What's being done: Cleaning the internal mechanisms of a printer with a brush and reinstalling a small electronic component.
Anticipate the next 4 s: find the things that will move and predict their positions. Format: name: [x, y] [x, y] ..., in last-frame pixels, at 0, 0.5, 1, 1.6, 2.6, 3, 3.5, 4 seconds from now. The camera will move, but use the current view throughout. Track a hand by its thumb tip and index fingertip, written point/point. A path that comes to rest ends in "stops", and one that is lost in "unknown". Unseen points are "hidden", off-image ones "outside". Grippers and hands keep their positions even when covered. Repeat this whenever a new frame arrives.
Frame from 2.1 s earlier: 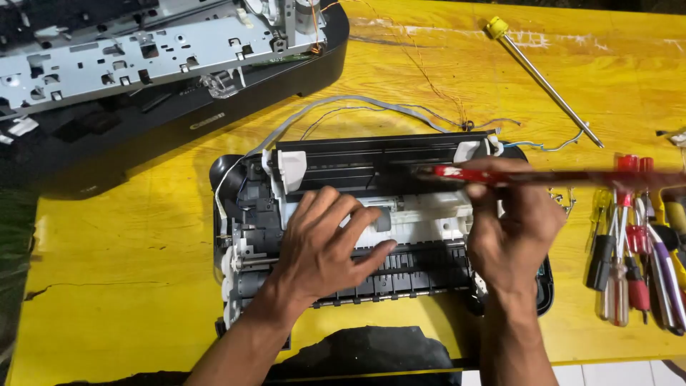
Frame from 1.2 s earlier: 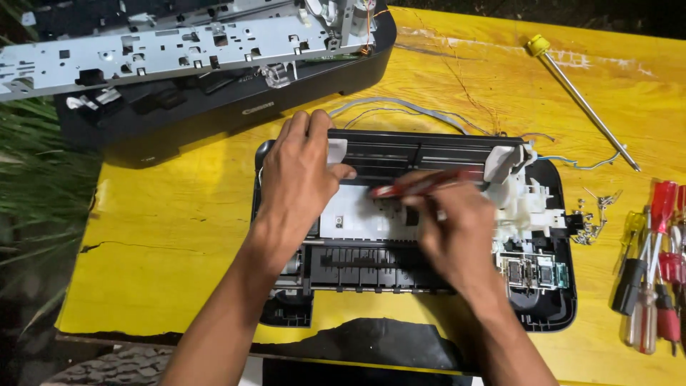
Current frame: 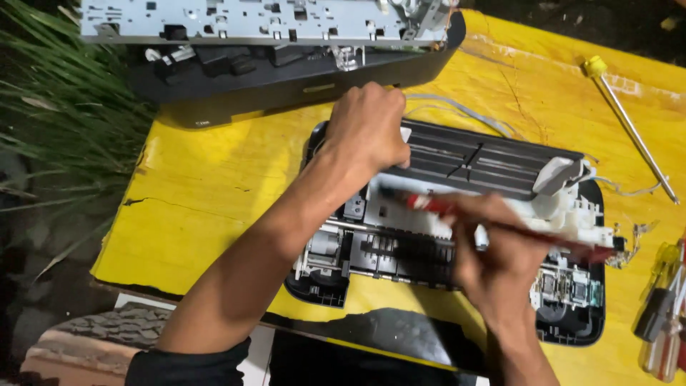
red-handled paintbrush: [466, 214] [476, 250] [465, 233] [424, 234] [563, 180] [658, 224] [670, 239] [592, 228]
left hand: [396, 160]/[387, 132] [396, 154]/[387, 123] [408, 157]/[406, 107] [408, 158]/[408, 106] [410, 157]/[408, 112] [454, 182]/[481, 127] [464, 154]/[495, 131] [460, 160]/[487, 136]
right hand: [457, 224]/[440, 206] [459, 247]/[455, 228] [459, 238]/[452, 199] [417, 253]/[408, 199] [567, 209]/[557, 194] [640, 225]/[653, 207] [639, 241]/[659, 224] [578, 230]/[576, 199]

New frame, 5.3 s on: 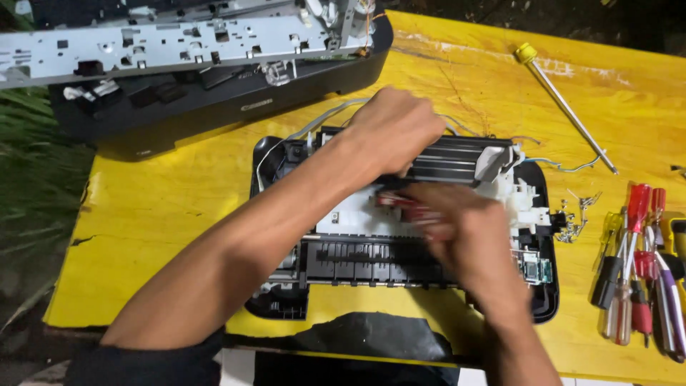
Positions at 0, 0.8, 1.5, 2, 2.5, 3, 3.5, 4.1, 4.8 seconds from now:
red-handled paintbrush: [413, 209] [402, 235] [380, 257] [340, 242] [504, 238] [378, 299] [489, 256] [387, 305] [473, 305]
left hand: [404, 146]/[401, 146] [401, 161]/[396, 142] [394, 149]/[405, 129] [396, 157]/[409, 130] [392, 154]/[417, 124] [401, 165]/[414, 130] [404, 170]/[415, 137] [405, 168]/[423, 131] [428, 179]/[473, 149]
right hand: [440, 237]/[408, 184] [398, 242]/[372, 224] [369, 254]/[357, 232] [349, 258]/[336, 247] [521, 262]/[498, 241] [370, 303]/[363, 268] [493, 273]/[475, 251] [374, 311]/[366, 287] [463, 308]/[481, 295]

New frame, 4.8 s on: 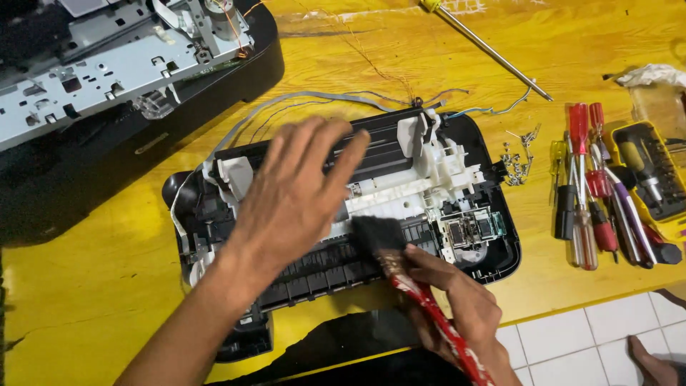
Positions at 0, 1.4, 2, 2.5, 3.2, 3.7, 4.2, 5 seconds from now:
red-handled paintbrush: [413, 289] [389, 290] [364, 306] [440, 303] [443, 170] [451, 162] [512, 223] [663, 165]
left hand: [333, 174]/[361, 132] [356, 216]/[362, 190] [346, 216]/[358, 196] [360, 205]/[355, 194] [319, 268]/[312, 263] [341, 267]/[337, 257] [364, 265]/[355, 234] [372, 270]/[366, 246]
right hand: [405, 295]/[416, 277] [368, 271]/[362, 235] [342, 288]/[328, 262] [411, 309]/[388, 284] [405, 186]/[399, 164] [412, 177]/[409, 166] [470, 225]/[485, 201] [655, 165]/[668, 142]

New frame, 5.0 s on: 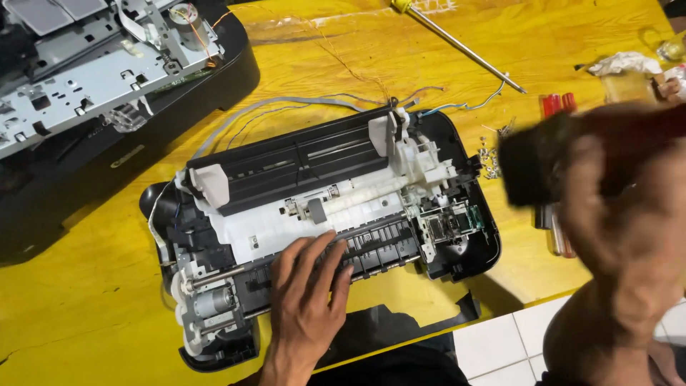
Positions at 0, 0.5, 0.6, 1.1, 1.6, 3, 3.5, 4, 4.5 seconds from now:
red-handled paintbrush: [606, 145] [552, 143] [546, 142] [572, 180] [598, 172] [571, 191] [603, 245] [565, 213] [537, 221]
left hand: [350, 268]/[343, 245] [350, 294]/[345, 265] [346, 289]/[346, 264] [337, 280]/[333, 281] [341, 287]/[330, 277] [339, 288]/[328, 272] [347, 294]/[337, 273] [340, 288]/[335, 272] [337, 287]/[338, 277]
right hand: [598, 145]/[607, 123] [526, 145]/[542, 119] [511, 146]/[516, 130] [557, 183]/[573, 166] [550, 159]/[573, 143] [535, 195]/[551, 173] [610, 248]/[629, 221] [571, 221]/[590, 202] [543, 239]/[550, 231]

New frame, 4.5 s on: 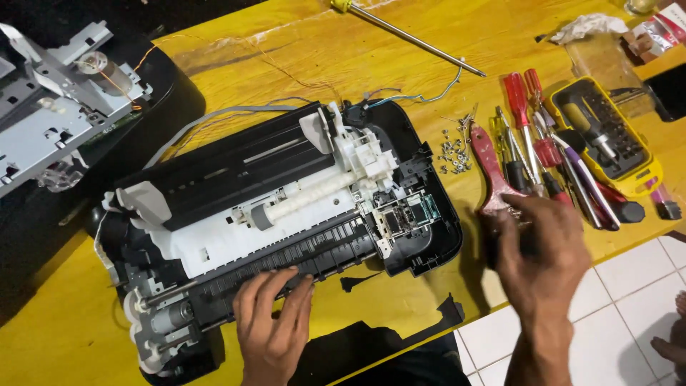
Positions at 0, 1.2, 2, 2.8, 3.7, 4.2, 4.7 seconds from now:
small white plastic printer component with green part: [405, 216] [405, 216] [405, 216] hidden [411, 207] [409, 204] [397, 196]
small thin metal spring: hidden hidden hidden [466, 194] [428, 207] [436, 209] [422, 210]
left hand: [309, 291]/[306, 281] [300, 298]/[297, 294] [300, 300]/[297, 294] [398, 208]/[412, 177] [389, 223]/[398, 178] [387, 224]/[405, 174] [384, 213]/[407, 155]
right hand: [505, 211]/[512, 201] [473, 113]/[467, 101] [462, 112]/[477, 106] [470, 204]/[473, 189] [440, 201]/[430, 207] [448, 206]/[437, 208] [429, 215]/[426, 206]

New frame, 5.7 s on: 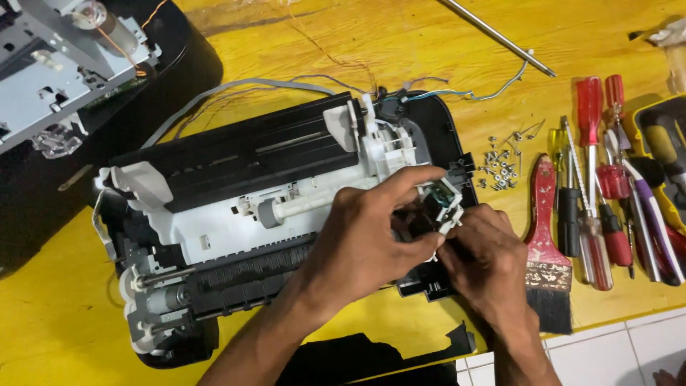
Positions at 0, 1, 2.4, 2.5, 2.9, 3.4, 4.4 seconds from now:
small white plastic printer component with green part: [437, 208] [436, 213] [398, 196] [396, 197] [397, 199] stops
left hand: [429, 241]/[440, 174] [432, 237]/[448, 171] [419, 250]/[440, 186] [420, 252]/[436, 184] [422, 259]/[433, 186] [419, 255]/[428, 184] [416, 250]/[426, 183]
right hand: [440, 244]/[443, 242] [441, 269]/[449, 259] [418, 242]/[417, 236] [415, 244]/[417, 237] [414, 244]/[412, 240] [412, 243]/[412, 236] [423, 243]/[425, 239]

